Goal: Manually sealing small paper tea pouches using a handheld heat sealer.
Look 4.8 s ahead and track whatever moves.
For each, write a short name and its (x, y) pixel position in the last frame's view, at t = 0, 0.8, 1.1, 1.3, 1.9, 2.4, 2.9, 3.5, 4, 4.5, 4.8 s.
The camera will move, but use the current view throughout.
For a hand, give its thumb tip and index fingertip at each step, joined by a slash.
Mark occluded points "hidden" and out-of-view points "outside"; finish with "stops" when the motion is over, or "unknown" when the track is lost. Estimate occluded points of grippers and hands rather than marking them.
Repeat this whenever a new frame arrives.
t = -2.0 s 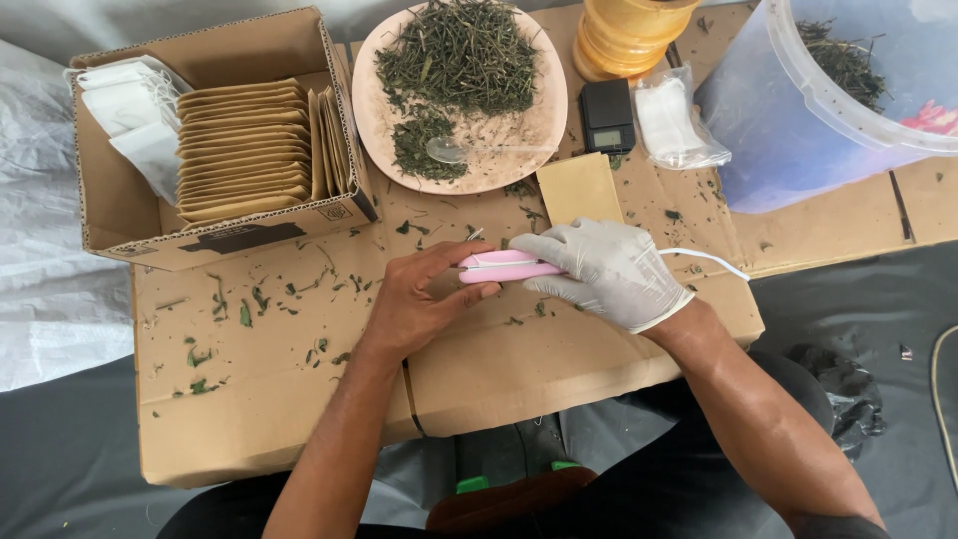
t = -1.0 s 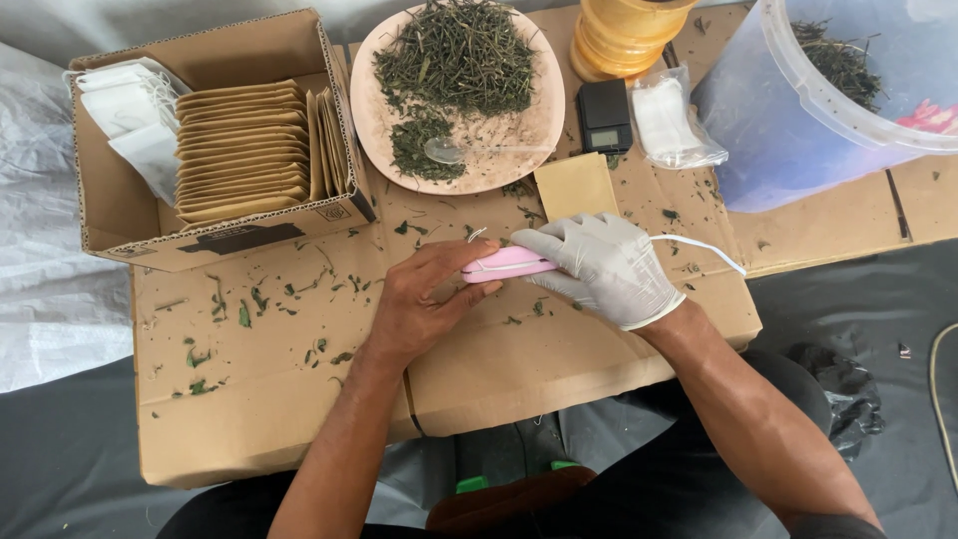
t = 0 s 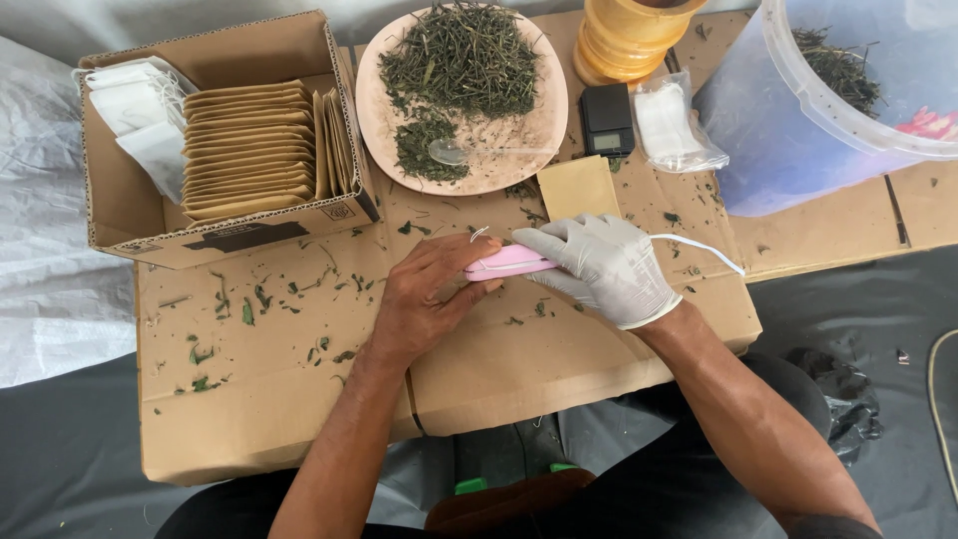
left hand: (494, 279)/(500, 244) (492, 281)/(491, 248) (494, 285)/(492, 246) (494, 285)/(481, 218) (493, 263)/(483, 240) (495, 266)/(497, 256) (495, 263)/(495, 260) (491, 263)/(490, 264) (489, 261)/(489, 260) (487, 261)/(485, 251) (488, 260)/(485, 248)
right hand: (527, 264)/(518, 239) (525, 281)/(520, 250) (522, 287)/(518, 250) (522, 286)/(519, 245) (518, 279)/(518, 238) (510, 277)/(511, 243) stops

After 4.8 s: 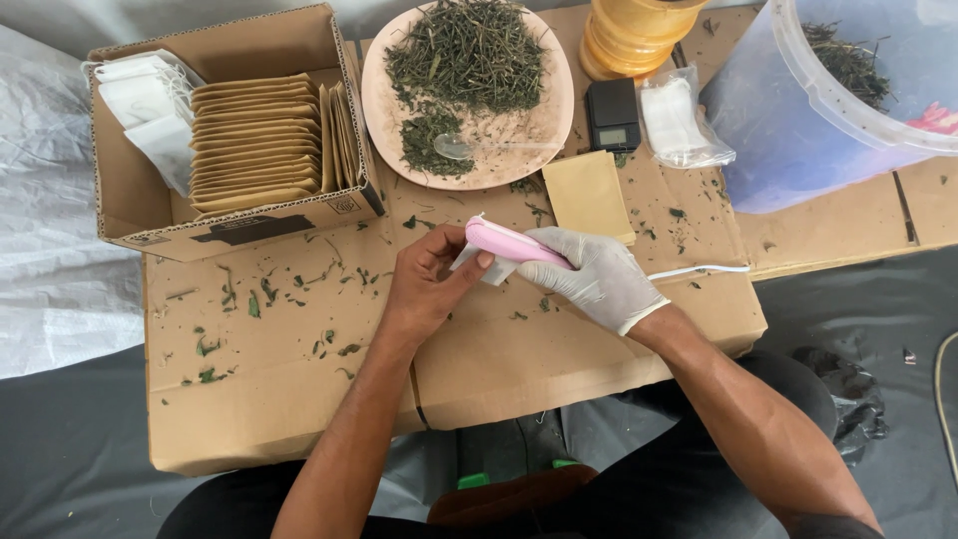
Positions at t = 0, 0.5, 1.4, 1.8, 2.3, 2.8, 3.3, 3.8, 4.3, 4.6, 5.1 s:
left hand: (493, 253)/(490, 242) (489, 258)/(485, 234) (487, 257)/(484, 223) (495, 259)/(494, 242) (497, 258)/(496, 250) (493, 258)/(493, 260) stops
right hand: (512, 273)/(514, 238) (514, 271)/(515, 238) (512, 280)/(512, 249) (522, 260)/(518, 249) (530, 259)/(525, 258) (518, 268)/(522, 244) stops

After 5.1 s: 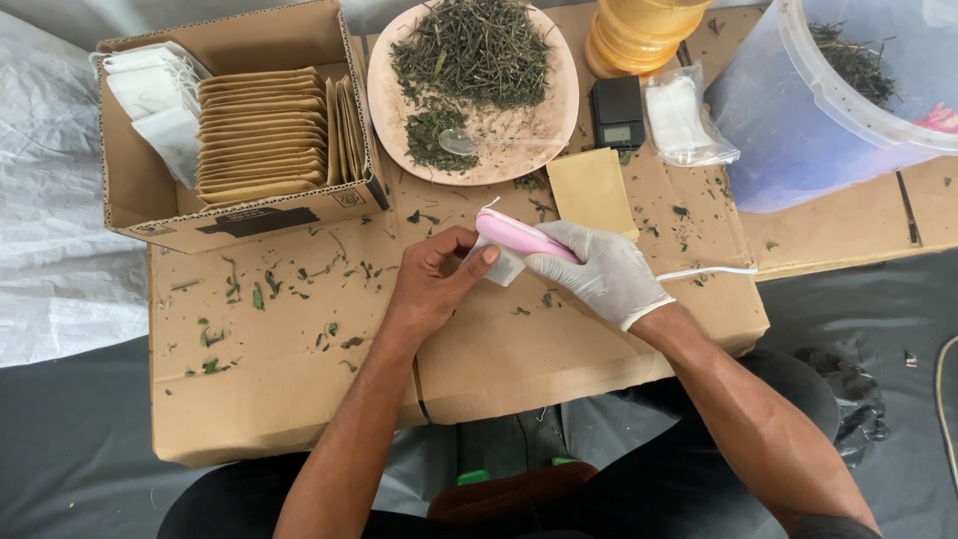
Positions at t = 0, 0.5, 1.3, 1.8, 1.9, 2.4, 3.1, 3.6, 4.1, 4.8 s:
pink handheld heat sealer: (557, 249) (554, 278) (704, 219) (694, 228) (691, 227) stops
white tea bag with string: (498, 259) (500, 254) (492, 240) (492, 241) (491, 241) (467, 223) (457, 219) (460, 223) (482, 257) (466, 245)
brown kraft paper pouch: (591, 193) (591, 193) (591, 193) (591, 193) (591, 193) (591, 193) (591, 193) (593, 187) (534, 203) (486, 203)
left hand: (497, 248)/(498, 254) (496, 247)/(498, 255) (485, 243)/(486, 251) (484, 247)/(485, 254) (484, 247)/(485, 254) (455, 230)/(459, 234) (446, 223)/(451, 223) (451, 230)/(460, 232) (473, 273)/(472, 255) (451, 255)/(454, 241)
right hand: (519, 264)/(525, 236) (517, 274)/(526, 230) (650, 222)/(682, 174) (657, 232)/(692, 188) (656, 235)/(691, 189) (633, 244)/(638, 209) (593, 251)/(591, 221) (627, 217)/(618, 205) (551, 181)/(550, 163) (452, 237)/(400, 144)

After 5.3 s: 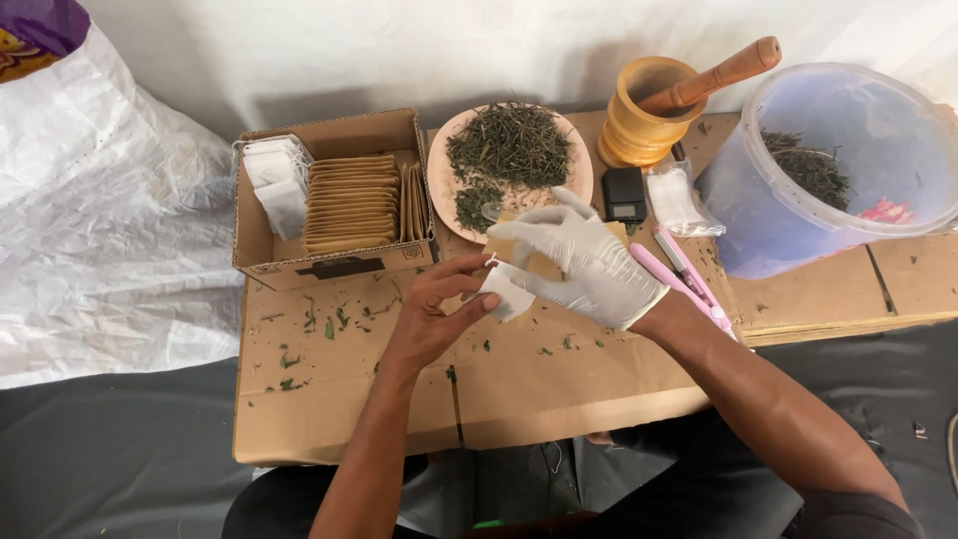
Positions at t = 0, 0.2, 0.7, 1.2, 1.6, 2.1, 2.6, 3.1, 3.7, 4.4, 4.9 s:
white tea bag with string: (507, 292) (515, 298) (503, 297) (517, 291) (545, 249) (521, 310) (536, 324) (530, 326) (552, 331) (551, 299) (551, 267)
brown kraft paper pouch: (518, 253) (526, 262) (512, 247) (488, 259) (485, 299) (491, 278) (499, 267) (485, 289) (515, 312) (515, 318) (489, 301)
left hand: (496, 300)/(500, 289) (505, 308)/(506, 298) (498, 302)/(501, 295) (482, 310)/(481, 278) (439, 296)/(464, 294) (467, 284)/(462, 278) (481, 279)/(475, 288) (530, 339)/(488, 237) (522, 343)/(531, 257) (519, 347)/(527, 279) (512, 319)/(477, 260)
right hand: (504, 272)/(493, 236) (509, 299)/(488, 231) (497, 291)/(474, 256) (524, 275)/(519, 271) (527, 255)/(535, 250) (504, 286)/(511, 278) (491, 292)/(513, 299) (501, 289)/(504, 280) (535, 308)/(540, 304) (539, 325)/(551, 324) (555, 247)/(554, 229)

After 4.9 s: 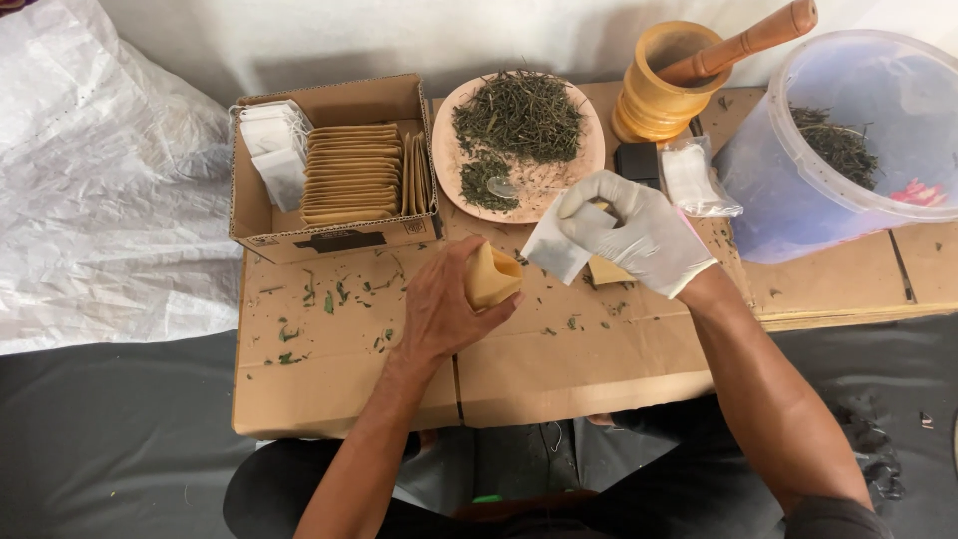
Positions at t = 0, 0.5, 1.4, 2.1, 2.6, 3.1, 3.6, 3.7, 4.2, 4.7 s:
white tea bag with string: (558, 244) (528, 248) (507, 245) (492, 241) (497, 245) (498, 245) (494, 255) hidden hidden hidden
brown kraft paper pouch: (493, 279) (507, 285) (497, 274) (492, 266) (489, 266) (486, 266) (485, 270) (484, 270) (482, 271) (498, 254)
left hand: (516, 297)/(482, 235) (536, 315)/(493, 240) (528, 302)/(478, 230) (523, 282)/(472, 225) (519, 278)/(469, 231) (519, 277)/(467, 232) (512, 277)/(475, 236) (513, 277)/(475, 238) (513, 276)/(473, 243) (458, 264)/(462, 243)
right hand: (563, 222)/(563, 204) (533, 233)/(527, 217) (513, 230)/(505, 219) (506, 246)/(488, 233) (503, 242)/(501, 231) (503, 250)/(503, 236) (493, 269)/(495, 260) (485, 287)/(487, 267) (490, 286)/(490, 269) (515, 265)/(514, 242)

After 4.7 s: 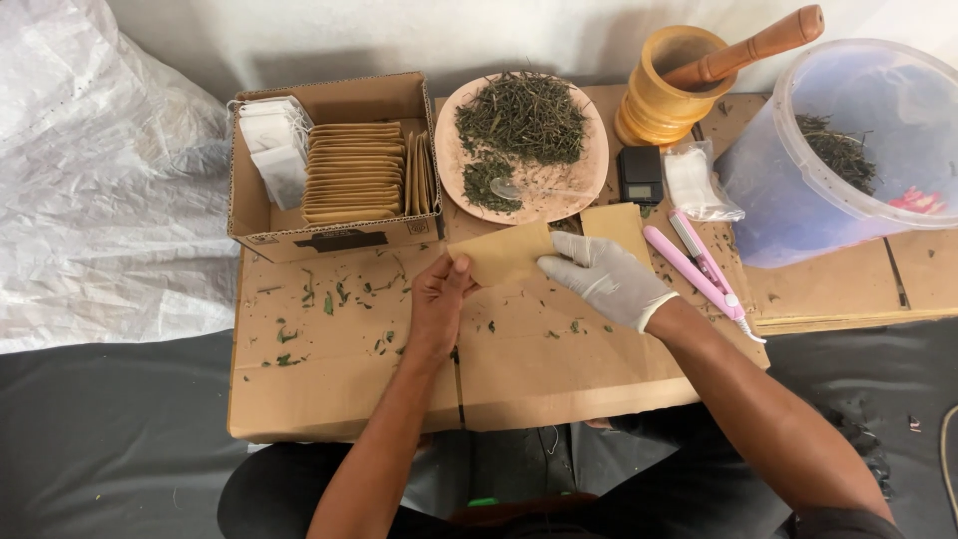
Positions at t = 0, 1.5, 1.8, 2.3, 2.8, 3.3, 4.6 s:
brown kraft paper pouch: (501, 255) (507, 293) (513, 270) (515, 271) (496, 255) (511, 306) (508, 285)
left hand: (459, 264)/(463, 243) (506, 296)/(511, 282) (481, 286)/(484, 259) (487, 292)/(487, 272) (486, 278)/(477, 247) (484, 282)/(491, 268) (489, 268)/(492, 260)
right hand: (520, 266)/(518, 243) (529, 329)/(507, 305) (531, 306)/(510, 283) (525, 302)/(507, 276) (539, 261)/(548, 245) (527, 284)/(549, 284) (637, 233)/(652, 201)

